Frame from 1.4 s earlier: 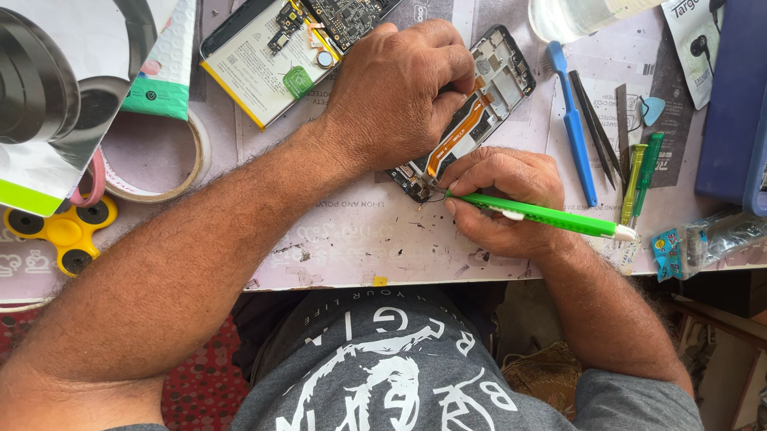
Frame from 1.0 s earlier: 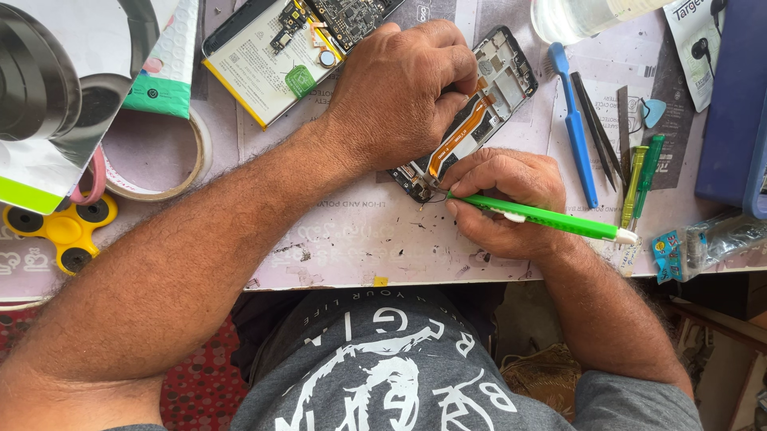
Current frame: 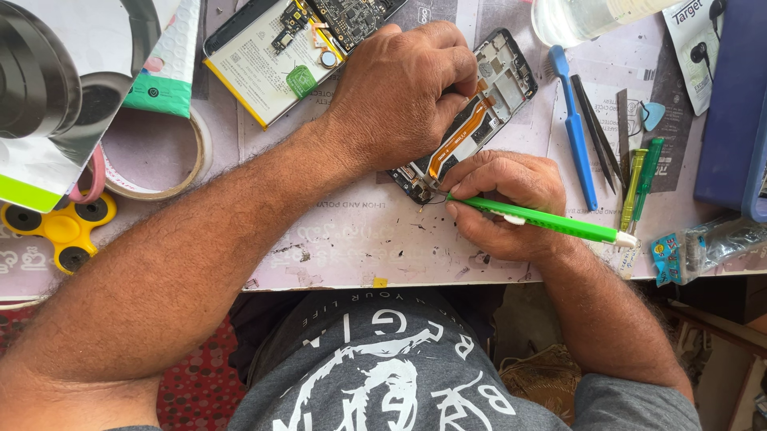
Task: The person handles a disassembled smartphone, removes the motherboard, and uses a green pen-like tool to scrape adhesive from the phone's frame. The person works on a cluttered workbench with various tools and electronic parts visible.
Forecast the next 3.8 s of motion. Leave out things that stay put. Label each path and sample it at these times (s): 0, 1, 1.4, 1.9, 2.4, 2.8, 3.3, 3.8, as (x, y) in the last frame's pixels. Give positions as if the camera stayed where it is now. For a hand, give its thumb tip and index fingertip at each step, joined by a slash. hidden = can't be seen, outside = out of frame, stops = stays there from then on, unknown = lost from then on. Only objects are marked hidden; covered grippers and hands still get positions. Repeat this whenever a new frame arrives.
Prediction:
green pen-like cutter with white end: (541, 218) (545, 219) (563, 205) (547, 226) (537, 229) (531, 234) stops
right hand: (451, 204)/(464, 193) (456, 202)/(469, 194) (469, 197)/(485, 188) (456, 203)/(473, 195) (448, 205)/(466, 195) stops

